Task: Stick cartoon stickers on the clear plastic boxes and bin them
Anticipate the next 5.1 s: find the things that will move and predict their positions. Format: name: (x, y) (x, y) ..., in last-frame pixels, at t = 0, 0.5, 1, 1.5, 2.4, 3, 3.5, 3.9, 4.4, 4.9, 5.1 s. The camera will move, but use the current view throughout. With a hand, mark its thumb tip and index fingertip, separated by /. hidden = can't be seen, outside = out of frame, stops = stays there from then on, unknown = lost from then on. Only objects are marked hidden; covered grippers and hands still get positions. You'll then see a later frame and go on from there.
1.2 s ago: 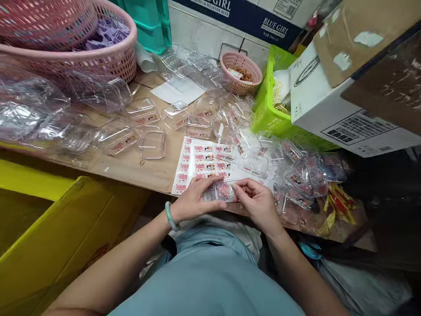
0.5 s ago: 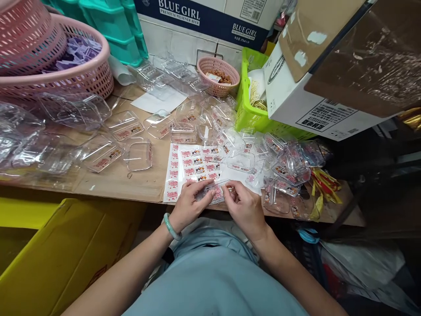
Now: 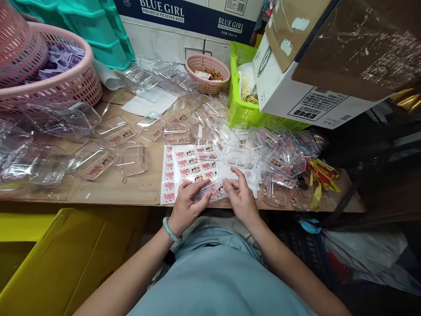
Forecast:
clear plastic box: (214, 189) (213, 197) (151, 167) (148, 154) hidden hidden hidden hidden hidden hidden hidden
clear plastic box: hidden hidden hidden hidden hidden (157, 86) (158, 176) (152, 192) (137, 187) (128, 183) (131, 181)
clear plastic box: hidden hidden hidden hidden hidden hidden hidden hidden (144, 148) (142, 138) (136, 131)
left hand: (209, 194)/(210, 183) (212, 206)/(215, 183) (147, 182)/(149, 168) (151, 173)/(147, 158) (190, 81)/(187, 83) (160, 80)/(151, 67) (139, 165)/(153, 154) (127, 186)/(143, 179) (110, 185)/(122, 178) (90, 182)/(89, 168) (121, 193)/(98, 178)
right hand: (225, 182)/(229, 170) (223, 186)/(220, 171) (164, 170)/(156, 152) (143, 113)/(139, 104) unknown

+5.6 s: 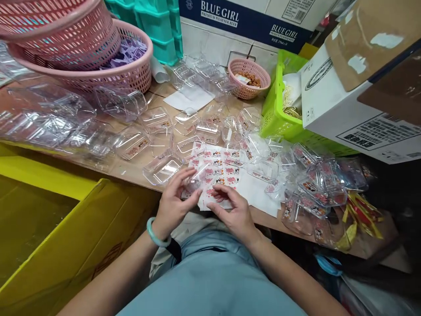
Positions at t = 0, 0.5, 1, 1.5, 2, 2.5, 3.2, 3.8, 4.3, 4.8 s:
clear plastic box: (201, 178) (216, 163) stops
left hand: (202, 188)/(198, 170) (203, 196)/(203, 201) (212, 196)/(209, 208) (213, 195)/(209, 210) (212, 199)/(215, 202) (212, 198)/(215, 203) (209, 200)/(211, 205) (207, 203)/(209, 207) (205, 203)/(208, 207) (205, 195)/(219, 198)
right hand: (207, 207)/(212, 188) (222, 208)/(212, 203) (220, 213)/(213, 206) (214, 200)/(209, 193) (215, 195)/(209, 196) (214, 200)/(210, 195) (211, 200)/(208, 194) (207, 203)/(207, 191) (219, 185)/(216, 188) (216, 201)/(211, 192)

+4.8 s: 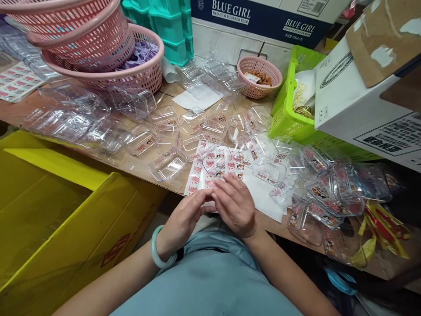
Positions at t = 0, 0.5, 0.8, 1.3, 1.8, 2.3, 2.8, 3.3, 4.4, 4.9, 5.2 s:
clear plastic box: (216, 161) (216, 161) (212, 156) (211, 167) (210, 170) (212, 150) (220, 144) (235, 139) hidden hidden hidden
clear plastic box: hidden hidden hidden hidden hidden hidden hidden (241, 89) (215, 183) (223, 187) (224, 189)
cartoon sticker: hidden (232, 187) (261, 167) (254, 157) (233, 155) hidden hidden hidden (263, 175) (242, 190) (241, 193)
left hand: (203, 195)/(218, 199) (216, 199)/(221, 196) (213, 177)/(219, 172) (201, 169)/(204, 171) (184, 189)/(190, 179) (206, 169)/(215, 160) (239, 96)/(234, 85) (250, 90)/(247, 81) (213, 182)/(214, 167) (215, 189)/(215, 172) (212, 187)/(214, 174)
right hand: (215, 201)/(210, 192) (232, 186)/(231, 191) (260, 178)/(255, 179) (229, 180)/(239, 168) (217, 172)/(224, 165) (213, 153)/(225, 126) (219, 158)/(235, 134) (227, 155)/(250, 130) (248, 196)/(256, 173) (238, 190)/(235, 199) (236, 193)/(235, 201)

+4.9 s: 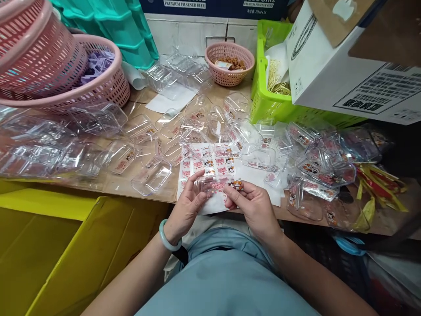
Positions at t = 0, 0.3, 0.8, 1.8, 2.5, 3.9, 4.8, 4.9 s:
clear plastic box: (152, 176) (152, 176) (152, 176) (152, 176) (152, 176) (152, 176) (138, 181) (140, 184)
clear plastic box: (213, 186) (215, 187) (217, 188) (215, 187) (215, 187) (219, 193) (193, 185) (184, 186)
cartoon sticker: (232, 185) (231, 188) (229, 190) (226, 189) (225, 188) (225, 198) hidden hidden
left hand: (205, 190)/(204, 172) (202, 188)/(204, 174) (203, 186)/(204, 174) (204, 187)/(204, 173) (203, 187)/(205, 174) (214, 198)/(207, 182) (151, 192)/(147, 185) (144, 193)/(130, 178)
right hand: (226, 187)/(227, 196) (226, 189)/(228, 197) (225, 191)/(229, 203) (223, 190)/(229, 205) (221, 189)/(229, 203) (235, 185)/(230, 176) (196, 198)/(192, 170) (191, 200)/(195, 168)

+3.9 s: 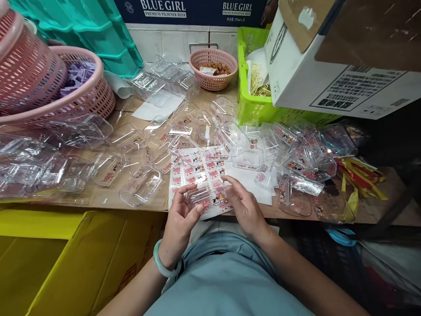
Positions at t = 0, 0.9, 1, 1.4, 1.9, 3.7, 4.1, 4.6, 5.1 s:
clear plastic box: (140, 186) (123, 192) (124, 195) (126, 197) (136, 173) hidden hidden hidden hidden
clear plastic box: (209, 197) (181, 191) (172, 193) (164, 198) (209, 149) hidden hidden hidden hidden
left hand: (203, 202)/(196, 186) (138, 202)/(133, 195) (130, 204)/(115, 189) (110, 211)/(140, 193) (127, 178)/(151, 171) unknown
right hand: (223, 187)/(219, 178) (186, 204)/(180, 176) (181, 207)/(182, 174) (160, 218)/(164, 181) (198, 157)/(214, 123) unknown

